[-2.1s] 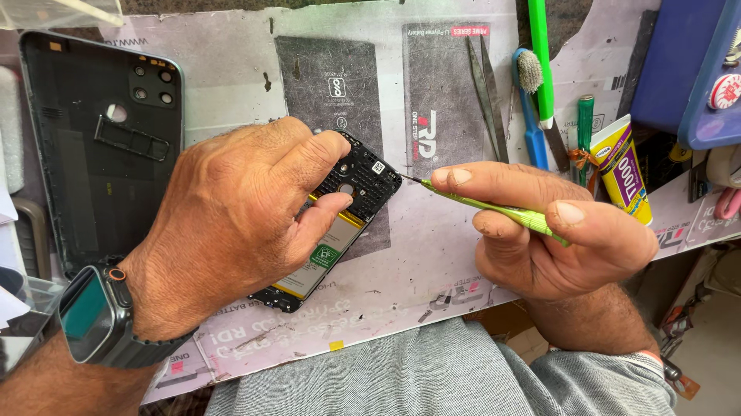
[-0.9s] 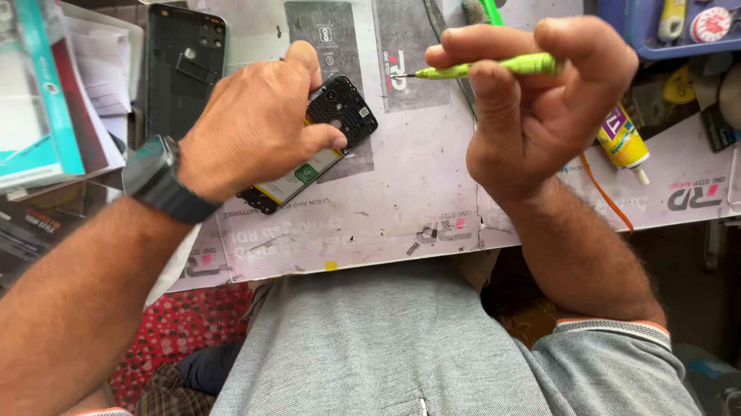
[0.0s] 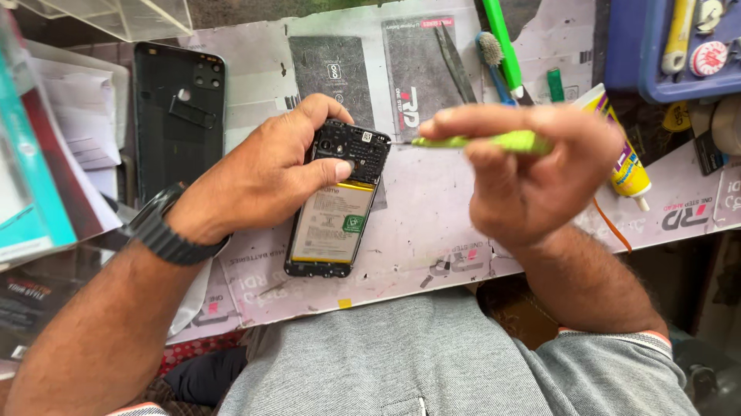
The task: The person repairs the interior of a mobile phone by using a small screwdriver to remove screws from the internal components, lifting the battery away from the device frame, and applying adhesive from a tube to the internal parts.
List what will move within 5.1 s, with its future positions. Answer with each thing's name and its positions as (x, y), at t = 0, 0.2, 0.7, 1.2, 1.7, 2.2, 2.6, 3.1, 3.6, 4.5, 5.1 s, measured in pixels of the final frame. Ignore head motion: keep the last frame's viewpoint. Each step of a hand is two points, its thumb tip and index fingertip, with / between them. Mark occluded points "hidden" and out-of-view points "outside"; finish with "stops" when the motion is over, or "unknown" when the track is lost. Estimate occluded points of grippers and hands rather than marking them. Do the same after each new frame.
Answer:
opened black smartphone: (336, 199) (340, 195) (341, 194) (338, 197) (338, 197) (338, 197) (339, 182) (344, 167) stops
small lime-green screwdriver: (477, 142) (448, 159) (439, 155) (433, 157) (432, 158) (414, 132) (388, 124) hidden hidden hidden hidden
white and yellow phone battery: (331, 222) (335, 219) (335, 217) (333, 220) (333, 220) (333, 220) (336, 202) (340, 183) stops
left hand: (347, 170)/(347, 133) (347, 164)/(345, 128) (349, 162)/(348, 129) (349, 164)/(346, 130) (349, 165)/(346, 130) (355, 169)/(349, 122) (352, 157)/(320, 111) (357, 135)/(327, 82) (358, 136)/(325, 80) (352, 133)/(330, 69) (355, 131)/(328, 70)
right hand: (484, 158)/(534, 108) (453, 178)/(483, 132) (431, 171)/(449, 129) (423, 172)/(437, 130) (422, 172)/(437, 132) (404, 157)/(428, 100) (383, 138)/(388, 97) (402, 115)/(373, 92) (398, 112)/(376, 86) (380, 120)/(377, 80) (395, 109)/(365, 73)

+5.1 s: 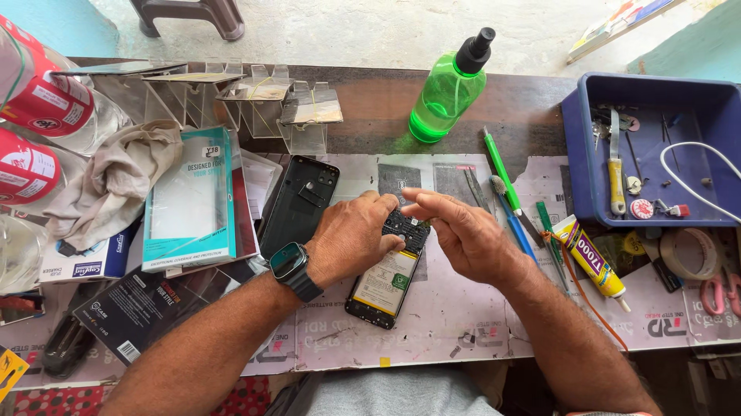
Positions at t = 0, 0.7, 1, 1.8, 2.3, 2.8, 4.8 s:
small lime-green screwdriver: hidden hidden hidden (439, 215) (437, 216) (440, 217) (482, 254)
left hand: (401, 245)/(389, 210) (402, 247)/(391, 210) (404, 245)/(393, 208) (403, 247)/(392, 210) (402, 248)/(390, 212) (403, 249)/(393, 211) (381, 227)/(366, 187)
right hand: (431, 221)/(418, 197) (423, 223)/(419, 198) (424, 223)/(426, 197) (425, 221)/(427, 195) (423, 217)/(425, 194) (424, 224)/(428, 200) (389, 206)/(382, 188)

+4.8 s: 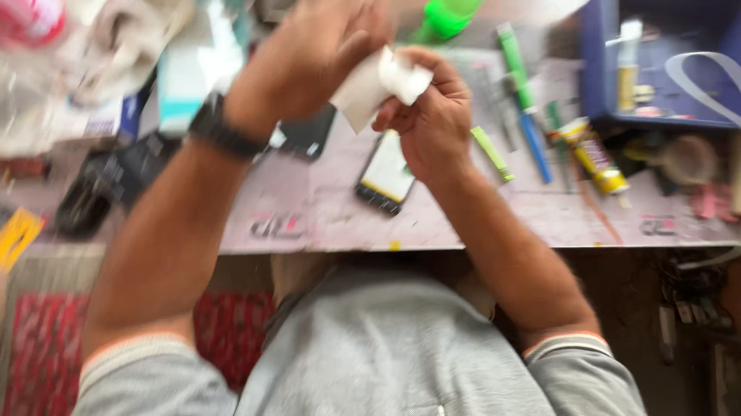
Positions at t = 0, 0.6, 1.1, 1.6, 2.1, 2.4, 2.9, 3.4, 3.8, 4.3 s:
opened black smartphone: (391, 165) (391, 165) (391, 165) (391, 165) (391, 165) (391, 165) (391, 165) (410, 155) (405, 157) (410, 148)
small lime-green screwdriver: (489, 149) (489, 149) (489, 149) (489, 149) (487, 137) (485, 128) (492, 133) (450, 152) (455, 148) (490, 134)
white and yellow phone battery: (389, 171) (389, 171) (389, 171) (389, 171) (389, 171) (389, 171) (389, 171) (409, 167) (400, 169) (403, 159)
piece of white paper: (380, 87) (494, 11) hidden hidden hidden hidden hidden hidden hidden hidden
left hand: (402, 62)/(387, 25) (421, 56)/(434, 63) (420, 84)/(422, 80) (415, 60)/(415, 43) (381, 325)/(422, 339) (348, 335)/(399, 353) (414, 160)/(384, 115) (419, 167)/(399, 128) (413, 140)/(398, 135) (414, 132)/(411, 128)
right hand: (404, 76)/(398, 56) (451, 1)/(475, 7) outside outside (491, 146)/(502, 147) (487, 149)/(487, 127) (473, 132)/(482, 119) (434, 172)/(446, 150) (446, 164)/(450, 145) (493, 148)/(478, 141)

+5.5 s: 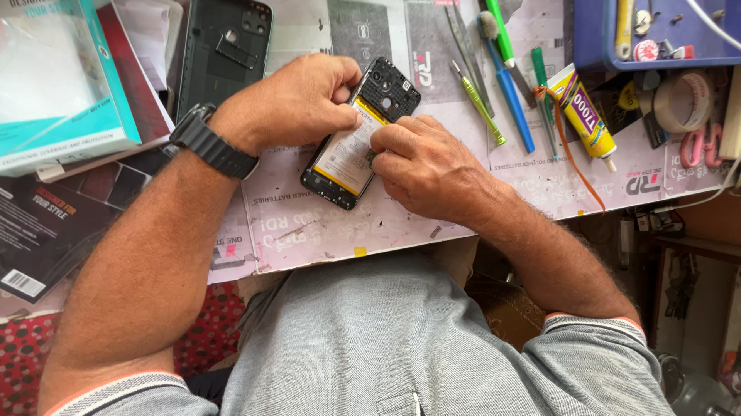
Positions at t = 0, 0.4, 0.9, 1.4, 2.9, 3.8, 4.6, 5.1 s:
opened black smartphone: (361, 133) (355, 135) (373, 131) (376, 117) stops
white and yellow phone battery: (353, 149) (346, 153) (364, 137) (368, 123) (365, 116) (367, 115) (364, 120) (369, 116)
left hand: (349, 120)/(354, 108) (346, 122)/(355, 109) (370, 154)/(351, 96) (359, 159)/(344, 87) (356, 166)/(342, 98) stops
right hand: (384, 177)/(384, 171) (385, 176)/(373, 169) (381, 154)/(380, 148) (396, 138)/(384, 138) (384, 141)/(384, 139) stops

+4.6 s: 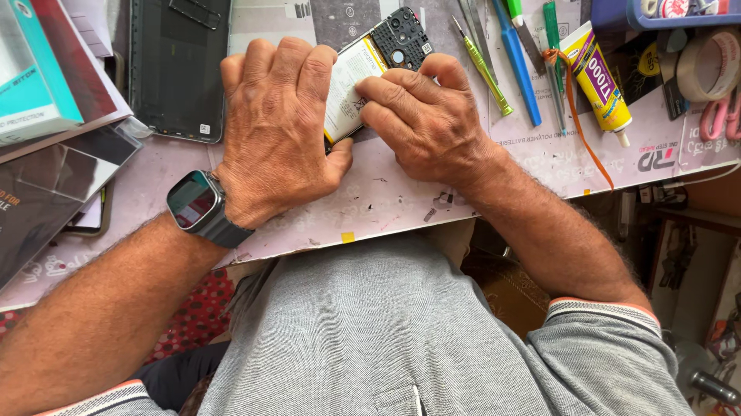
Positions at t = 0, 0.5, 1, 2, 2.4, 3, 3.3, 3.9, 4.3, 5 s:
opened black smartphone: (364, 84) (368, 83) (371, 83) (358, 78) (359, 78) (364, 74) (372, 79) (361, 85) (351, 107) (351, 88)
white and yellow phone battery: (353, 91) (358, 90) (360, 90) (348, 86) (347, 86) (350, 81) (355, 88) (363, 103) (354, 122) (354, 104)
left hand: (346, 142)/(332, 56) (349, 144)/(331, 59) (349, 145)/(334, 60) (347, 144)/(320, 23) (353, 132)/(315, 23) (355, 133)/(326, 19) (358, 150)/(333, 50) (341, 132)/(350, 55) (331, 128)/(327, 40) (321, 140)/(311, 86)
right hand: (376, 110)/(372, 111) (380, 111)/(375, 108) (383, 113)/(377, 110) (378, 111)/(379, 108) (377, 112)/(388, 86) (380, 119)/(378, 108) (390, 116)/(397, 89) (391, 103)/(369, 82) (368, 70)/(341, 24) (368, 93)/(383, 72)

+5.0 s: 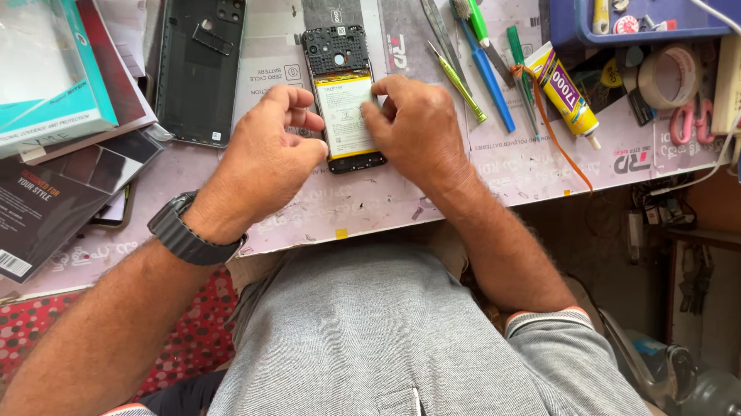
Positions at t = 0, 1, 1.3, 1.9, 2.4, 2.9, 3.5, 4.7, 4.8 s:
opened black smartphone: (344, 99) (346, 115) (346, 115) (346, 115) (346, 115) (346, 115) (346, 115) (339, 84) (340, 85)
white and yellow phone battery: (348, 116) (351, 100) (347, 67) (351, 66) (347, 133) (345, 131) (347, 132) (338, 136) (339, 137)
left hand: (321, 145)/(312, 102) (344, 114)/(338, 98) (339, 73)/(323, 46) (299, 72)/(315, 86) (326, 130)/(314, 108) (329, 130)/(314, 108) (328, 131)/(316, 110) (326, 141)/(310, 112) (326, 140)/(309, 111)
right hand: (360, 107)/(372, 89) (398, 65)/(388, 55) (364, 92)/(358, 49) (376, 81)/(364, 67) (402, 114)/(408, 79) (368, 127)/(371, 101) (378, 119)/(379, 93) (379, 143)/(381, 117) (373, 150)/(378, 116)

